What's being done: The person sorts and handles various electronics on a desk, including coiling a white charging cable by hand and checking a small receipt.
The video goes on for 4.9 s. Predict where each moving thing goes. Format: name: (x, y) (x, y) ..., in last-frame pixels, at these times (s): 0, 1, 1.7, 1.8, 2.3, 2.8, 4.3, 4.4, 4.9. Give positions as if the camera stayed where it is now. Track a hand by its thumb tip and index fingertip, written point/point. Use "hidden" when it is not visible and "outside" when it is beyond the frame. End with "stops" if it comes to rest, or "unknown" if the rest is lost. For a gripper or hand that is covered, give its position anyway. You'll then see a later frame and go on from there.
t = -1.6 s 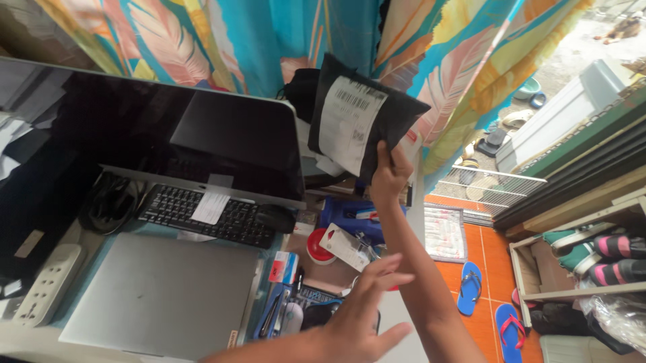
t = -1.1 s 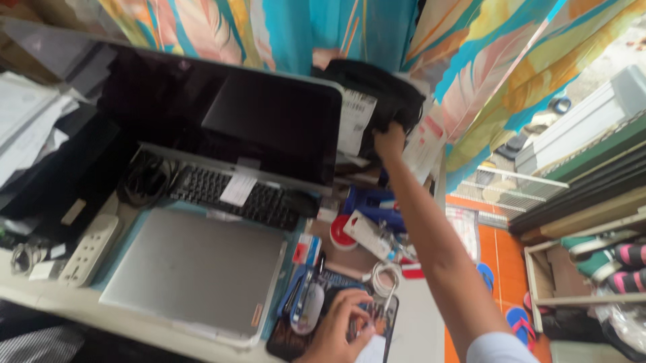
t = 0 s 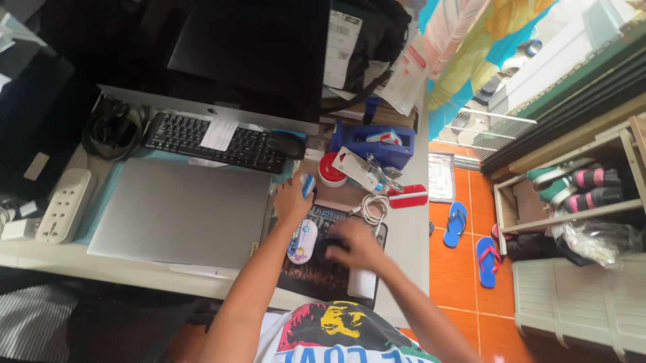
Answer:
small blue, white and red box: (307, 186) (374, 192) (378, 180) (376, 177) (380, 170) stops
red and blue Maped package: (358, 169) hidden (399, 246) (396, 251) (373, 257) (351, 208) (353, 209) stops
metal plier-style hole punch: (383, 174) (383, 174) (405, 195) (403, 201) (369, 200) (334, 176) (318, 159) stops
blue stapler: (295, 240) (295, 240) (295, 240) (295, 240) (295, 240) (295, 240) (295, 240) (295, 240) (299, 220)
white jar with red lid: (331, 169) (331, 169) (333, 173) (334, 171) (344, 171) stops
left hand: (311, 196)/(299, 172) (358, 189)/(377, 180) (365, 190)/(372, 167) (353, 188)/(358, 166) (312, 174)/(320, 160) (317, 173)/(320, 163) (310, 170)/(310, 154) (309, 171)/(311, 153) (313, 221)/(298, 198)
right hand: (335, 254)/(335, 228) (419, 193)/(409, 194) (406, 216)/(408, 212) (402, 220)/(404, 215) (369, 221)/(370, 218) (343, 187)/(336, 188) (370, 221)/(368, 209) (372, 220)/(372, 208) (329, 270)/(328, 239)

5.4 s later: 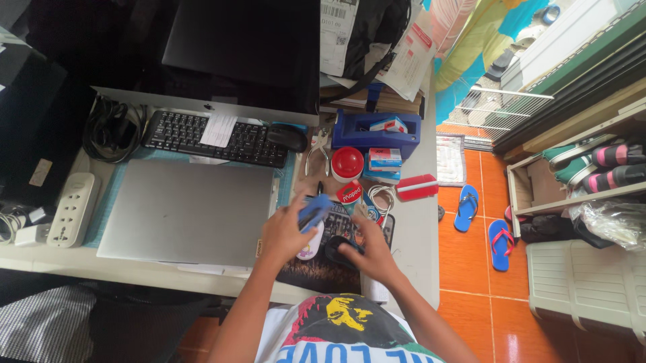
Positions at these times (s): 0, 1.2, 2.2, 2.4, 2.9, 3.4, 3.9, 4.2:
red and blue Maped package: (357, 202) (357, 202) (362, 203) (356, 201) (353, 201) (350, 202) (357, 210) (302, 187)
blue stapler: (314, 213) (406, 220) (403, 206) stops
small white paper receipt: (374, 288) (374, 288) (374, 288) (377, 280) (378, 279) (392, 235) (386, 229) (368, 212)
black mouse with blue trim: (342, 251) (360, 259) (348, 257) stops
left hand: (314, 231)/(304, 191) (348, 269)/(369, 249) (351, 220)/(352, 215) (343, 219)/(344, 213) (340, 220)/(342, 213) (337, 223)/(338, 215) (343, 230)/(344, 212) (296, 206)/(289, 193)
right hand: (339, 255)/(350, 221) (390, 231)/(412, 228) (374, 235)/(373, 231) (371, 273)/(377, 256) (382, 278)/(387, 252) (405, 235)/(401, 221) (402, 230)/(398, 216) (380, 214)/(385, 203)

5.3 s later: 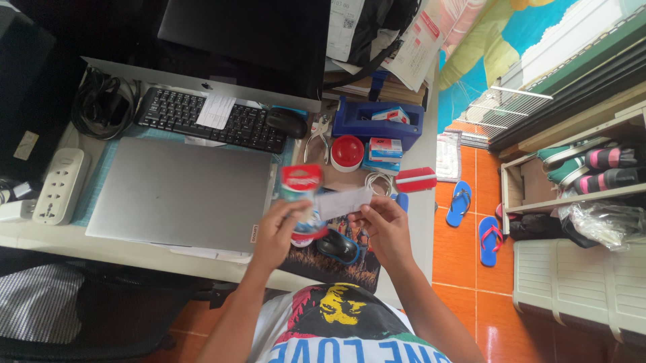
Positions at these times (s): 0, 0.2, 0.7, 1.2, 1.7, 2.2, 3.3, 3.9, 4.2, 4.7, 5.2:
red and blue Maped package: (304, 204) (328, 199) (337, 209) (314, 185) (315, 184) (319, 181) (322, 180) (331, 167) (337, 162) (337, 159) (335, 157)
small white paper receipt: (342, 203) (342, 209) (363, 222) (342, 216) (347, 221) (346, 221) (349, 224) (348, 215) (353, 211) (352, 208) (352, 206)
left hand: (295, 212)/(308, 205) (322, 222)/(327, 209) (336, 243)/(338, 231) (315, 208)/(310, 210) (322, 210)/(314, 211) (319, 205)/(314, 210) (325, 205)/(316, 208) (329, 188)/(326, 187) (335, 184)/(329, 183) (336, 179)/(330, 178) (334, 177)/(328, 177)
right hand: (367, 208)/(367, 203) (369, 209)/(366, 202) (399, 221)/(376, 189) (366, 229)/(368, 202) (367, 225)/(372, 205) (364, 227)/(371, 206) (368, 223)/(370, 214) (368, 223)/(374, 208) (374, 222)/(386, 210) (374, 221)/(368, 215) (352, 256)/(363, 210)

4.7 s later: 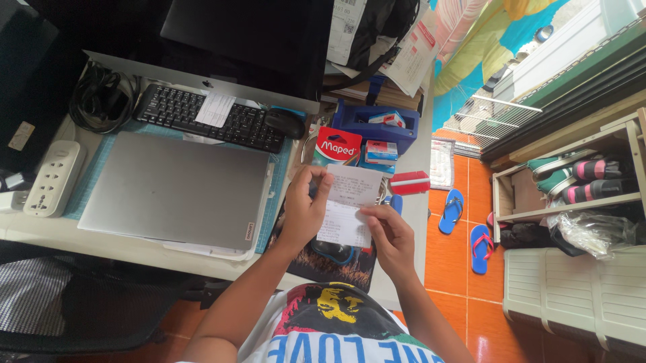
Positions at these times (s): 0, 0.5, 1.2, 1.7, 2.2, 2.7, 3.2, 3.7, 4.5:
red and blue Maped package: (335, 157) (333, 156) (333, 156) (335, 156) (339, 165) (339, 172) (337, 177) (348, 191) (354, 191)
left hand: (333, 176)/(327, 176) (331, 175)/(326, 175) (332, 177)/(326, 176) (331, 179)/(327, 177) (326, 192)/(325, 189) (312, 213)/(322, 195) (323, 222)/(323, 193) (330, 218)/(331, 210) (336, 223)/(340, 213)
right hand: (370, 220)/(364, 214) (347, 254)/(359, 209) (346, 246)/(359, 208) (347, 246)/(358, 208) (347, 247)/(357, 208) (347, 247)/(357, 209) (347, 248)/(356, 210) (370, 225)/(362, 224) (379, 222)/(373, 230)

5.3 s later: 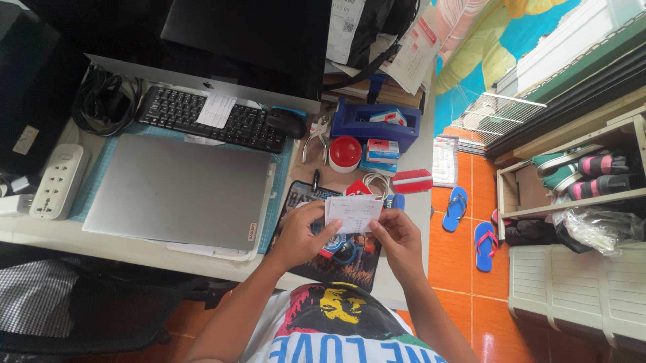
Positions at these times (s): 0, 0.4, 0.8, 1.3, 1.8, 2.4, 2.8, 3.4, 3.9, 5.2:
red and blue Maped package: (353, 192) (349, 192) (348, 195) (286, 178) (290, 187) (296, 205) stops
small white paper receipt: (352, 214) (354, 214) (351, 217) (288, 173) (292, 194) (298, 210) stops
left hand: (338, 223)/(339, 214) (341, 228)/(335, 210) (340, 228)/(336, 210) (282, 184)/(273, 161) (284, 204)/(272, 184) (314, 206)/(309, 188) (346, 235)/(350, 208) (229, 247)/(249, 264) (150, 322)/(148, 324) outside
right hand: (373, 224)/(375, 221) (375, 223)/(377, 219) (373, 224)/(376, 220) (372, 217)/(371, 210) (366, 221)/(363, 219) (344, 231)/(338, 226) (369, 205)/(330, 198) (286, 239)/(298, 250) (148, 298)/(129, 291) (26, 176)/(21, 160)

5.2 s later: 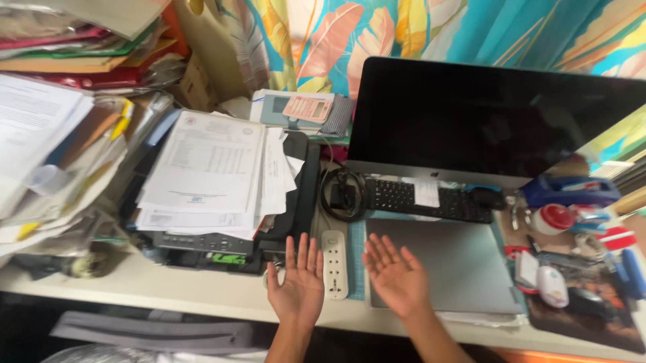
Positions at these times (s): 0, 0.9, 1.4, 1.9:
left hand: (270, 259)/(291, 235) (261, 242)/(291, 218) (241, 247)/(270, 222) (236, 250)/(264, 224)
right hand: (403, 247)/(386, 237) (421, 247)/(387, 228) (419, 245)/(387, 227) (433, 240)/(402, 215)

